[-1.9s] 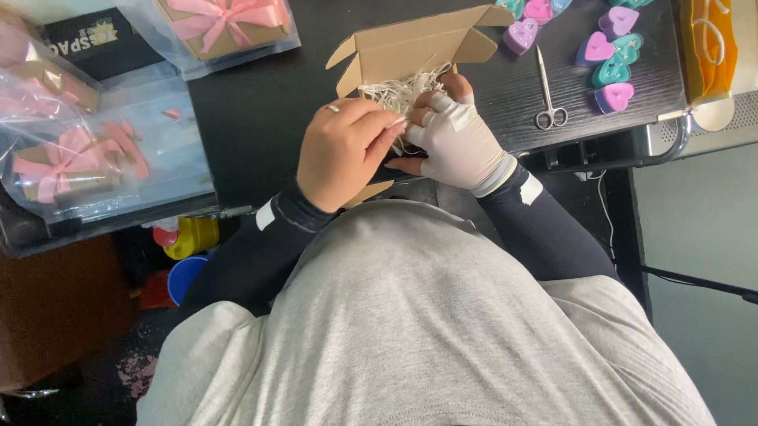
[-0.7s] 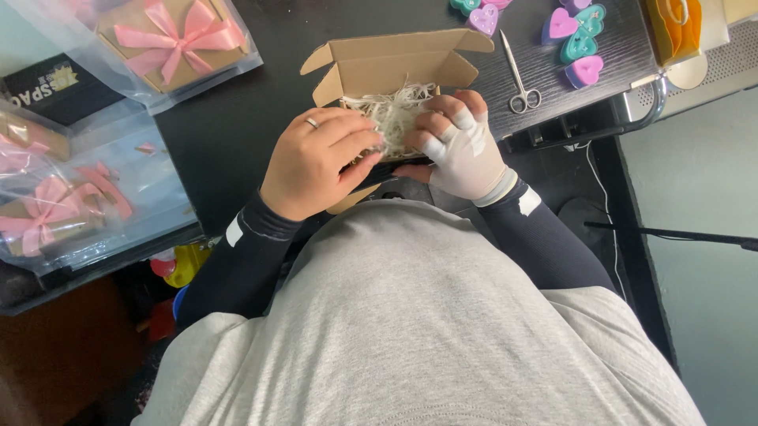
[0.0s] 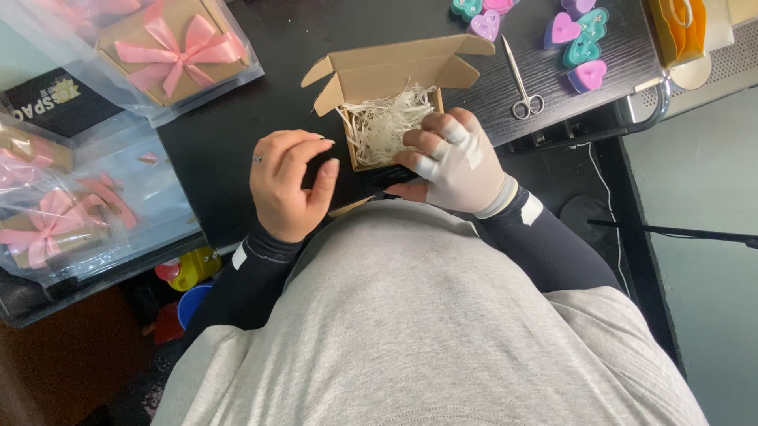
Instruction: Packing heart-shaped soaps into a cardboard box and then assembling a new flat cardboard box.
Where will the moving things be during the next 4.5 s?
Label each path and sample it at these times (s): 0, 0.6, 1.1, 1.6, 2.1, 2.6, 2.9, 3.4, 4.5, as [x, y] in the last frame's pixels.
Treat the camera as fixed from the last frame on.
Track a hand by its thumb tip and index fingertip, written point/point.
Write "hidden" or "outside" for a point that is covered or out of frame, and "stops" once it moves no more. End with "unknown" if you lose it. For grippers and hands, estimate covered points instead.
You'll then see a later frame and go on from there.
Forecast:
brown cardboard box with hinged lid: [391, 109] [384, 112] [378, 96] [366, 102] [375, 101] [373, 103] [374, 100] [381, 106] [389, 106]
white shredded paper filler: [388, 127] [382, 128] [373, 115] [381, 118] [378, 121] [375, 126] [370, 128] [368, 134] [369, 137]
left hand: [335, 159]/[326, 145] [354, 129]/[335, 114] [323, 120]/[319, 119] [372, 131]/[371, 130] [375, 163]/[376, 142] [379, 183]/[272, 122] [376, 163]/[266, 92] [386, 169]/[319, 93] [384, 165]/[327, 94]
right hand: [394, 190]/[399, 156] [404, 180]/[408, 139] [389, 155]/[394, 121] [388, 166]/[393, 133] [389, 176]/[396, 102] [404, 180]/[415, 136] [379, 192]/[377, 103] [358, 191]/[363, 122] [349, 197]/[363, 122]

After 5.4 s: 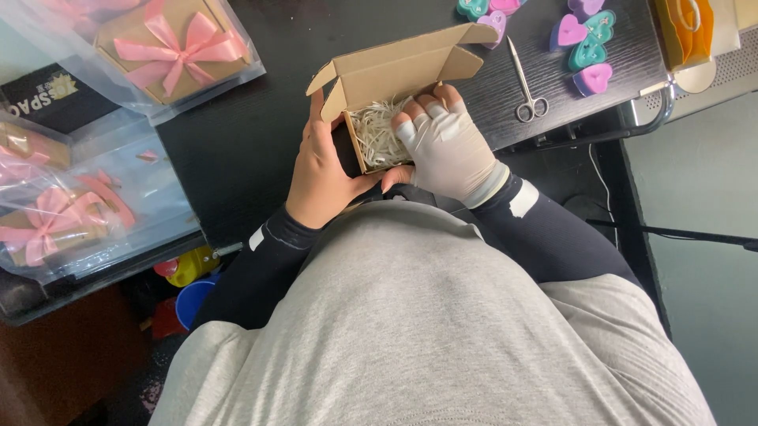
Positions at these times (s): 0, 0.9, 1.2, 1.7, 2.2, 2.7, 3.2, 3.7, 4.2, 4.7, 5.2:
brown cardboard box with hinged lid: [397, 102] [396, 105] [397, 101] [397, 102] [397, 106] [397, 101] [396, 101] [385, 87] [385, 86] [389, 93] [393, 98]
white shredded paper filler: [381, 133] [395, 128] [395, 128] [383, 133] [398, 130] [395, 125] [409, 121] stops
purple heart-shaped soap: [493, 25] [493, 25] [493, 25] [493, 25] [493, 25] [493, 25] [493, 25] [493, 25] [494, 38] [491, 47] [482, 93]
left hand: [393, 173]/[323, 91] [388, 172]/[317, 89] [388, 172]/[315, 89] [390, 171]/[318, 90] [388, 170]/[323, 91] [386, 171]/[322, 91] [385, 172]/[324, 93] [384, 162]/[295, 83] [384, 163]/[299, 86] [386, 168]/[309, 84] [387, 173]/[332, 101]
right hand: [382, 191]/[403, 117] [400, 175]/[427, 131] [428, 124]/[438, 111] [385, 193]/[405, 121] [408, 186]/[402, 170] [390, 183]/[404, 155] [402, 183]/[413, 157] [487, 60]/outside [483, 73]/[510, 19] [484, 75]/[513, 23] [471, 129]/[499, 72]

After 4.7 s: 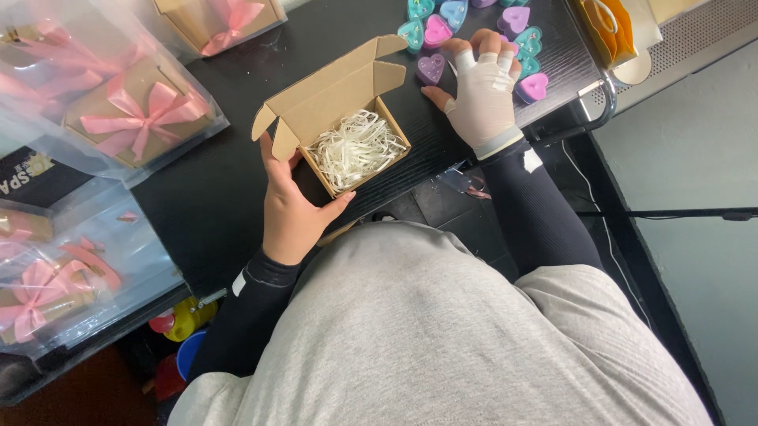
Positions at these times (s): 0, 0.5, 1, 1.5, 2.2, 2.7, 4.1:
brown cardboard box with hinged lid: [341, 125] [347, 129] [359, 143] [363, 145] [362, 143] [355, 145] [373, 115]
purple heart-shaped soap: [431, 69] [430, 111] [443, 136] [352, 167] [350, 163] [353, 147] [353, 147]
left hand: [353, 193]/[264, 130] [355, 198]/[290, 141] [357, 202]/[283, 138] [359, 203]/[297, 149] [360, 204]/[275, 137] [355, 203]/[301, 152] [369, 178]/[285, 113]
right hand: [432, 94]/[446, 45] [427, 145]/[441, 90] [443, 159]/[451, 124] [361, 192]/[353, 152] [358, 185]/[353, 150] [382, 174]/[387, 165] [562, 18]/outside

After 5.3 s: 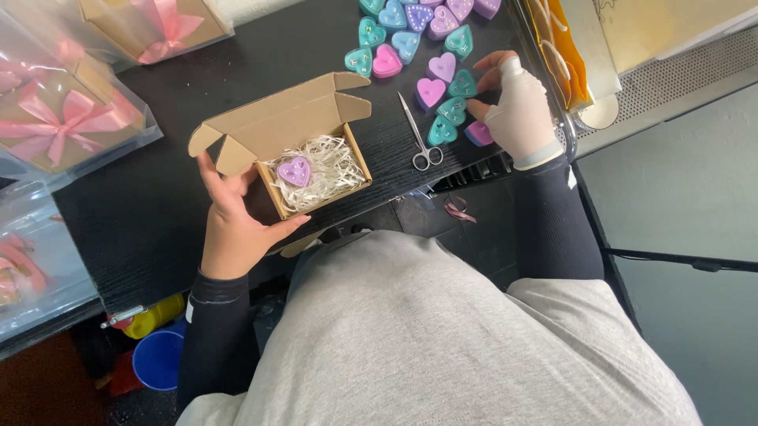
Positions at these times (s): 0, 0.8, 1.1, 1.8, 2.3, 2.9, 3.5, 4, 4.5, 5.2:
brown cardboard box with hinged lid: [301, 151] [297, 159] [305, 170] [299, 167] [295, 170] [296, 171] [295, 168] [301, 168] [309, 182] [314, 179]
teal heart-shaped soap: [463, 83] [480, 72] [378, 175] [323, 178] [313, 189] [317, 190] [319, 192] [322, 189] [327, 192] [337, 188]
left hand: [304, 213]/[198, 152] [303, 220]/[196, 155] [307, 221]/[218, 157] [302, 225]/[213, 163] [300, 227]/[218, 167] [301, 230]/[210, 164] [299, 231]/[217, 166] [300, 230]/[248, 167] [299, 234]/[257, 170] [307, 232]/[256, 164]
right hand: [468, 107]/[484, 66] [478, 95]/[495, 61] [379, 200]/[388, 156] [325, 205]/[333, 162] [325, 198]/[321, 166] [333, 203]/[323, 177] [336, 200]/[365, 140] [331, 222]/[335, 136] [337, 228]/[356, 130] [351, 224]/[350, 129]

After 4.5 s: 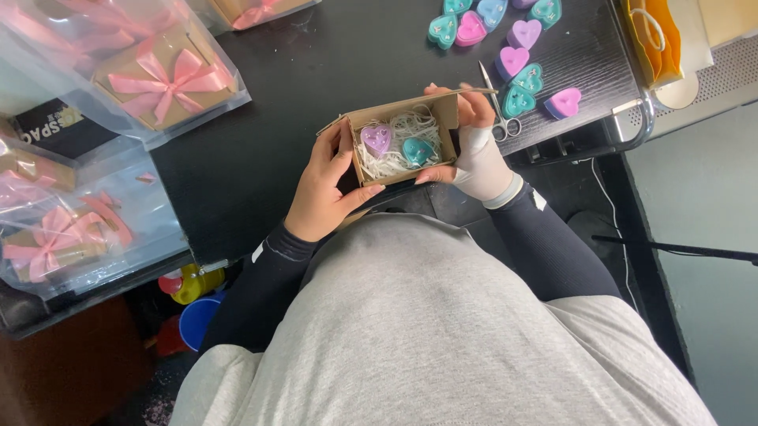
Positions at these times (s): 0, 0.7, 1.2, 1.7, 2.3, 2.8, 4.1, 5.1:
brown cardboard box with hinged lid: [403, 138] [406, 137] [407, 148] [405, 142] [379, 146] [372, 151] [373, 146] [368, 152]
white shredded paper filler: [400, 144] [400, 145] [395, 161] [393, 162] hidden hidden hidden hidden
left hand: [382, 191]/[354, 122] [391, 189]/[355, 115] [393, 192]/[369, 126] [393, 185]/[365, 124] [358, 168]/[345, 135] [367, 175]/[312, 114] [360, 173]/[331, 130] [354, 179]/[330, 151]
right hand: [421, 189]/[463, 88] [431, 187]/[455, 87] [424, 188]/[434, 94] [422, 188]/[422, 98] [401, 175]/[402, 120] [412, 178]/[418, 77] [422, 137]/[406, 118] [394, 174]/[401, 135]

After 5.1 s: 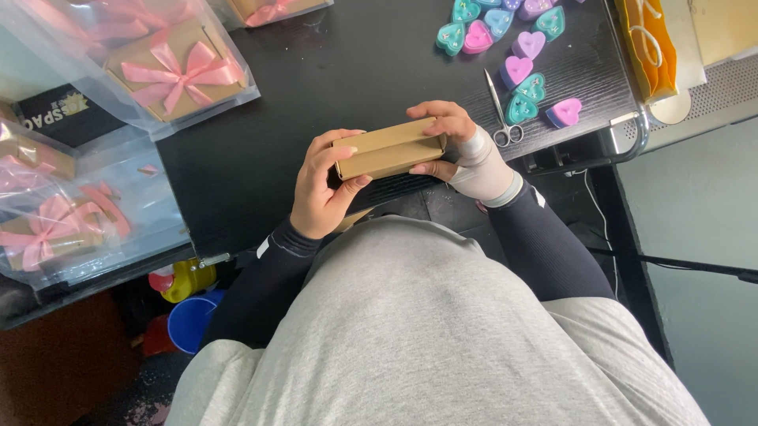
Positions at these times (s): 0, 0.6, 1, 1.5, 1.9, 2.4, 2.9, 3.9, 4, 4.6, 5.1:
brown cardboard box with hinged lid: [390, 149] [398, 155] [395, 160] [409, 174] [396, 161] [387, 156] [394, 165] [395, 161] [394, 161] [398, 139] [387, 117]
white shredded paper filler: hidden hidden hidden hidden hidden hidden hidden hidden hidden [401, 155] [394, 137]
purple heart-shaped soap: hidden hidden hidden hidden hidden hidden hidden hidden hidden [380, 146] [368, 131]
teal heart-shaped soap: hidden hidden hidden hidden hidden hidden hidden hidden hidden [413, 142] [402, 124]
left hand: [373, 176]/[353, 147] [382, 192]/[376, 196] [397, 215]/[322, 113] [401, 200]/[352, 183] [390, 240]/[332, 110] [389, 225]/[318, 110] [390, 207]/[324, 108] [388, 190]/[340, 112] [386, 189]/[326, 109] [394, 194]/[322, 110] [388, 182]/[312, 117]
right hand: [413, 173]/[425, 133] [464, 179]/[452, 68] [422, 212]/[441, 101] [425, 181]/[454, 147] [416, 199]/[418, 119] [404, 193]/[395, 150] [412, 204]/[400, 144] [415, 209]/[399, 143] [414, 211]/[399, 141] [442, 81]/[452, 72] [417, 53]/[453, 8]

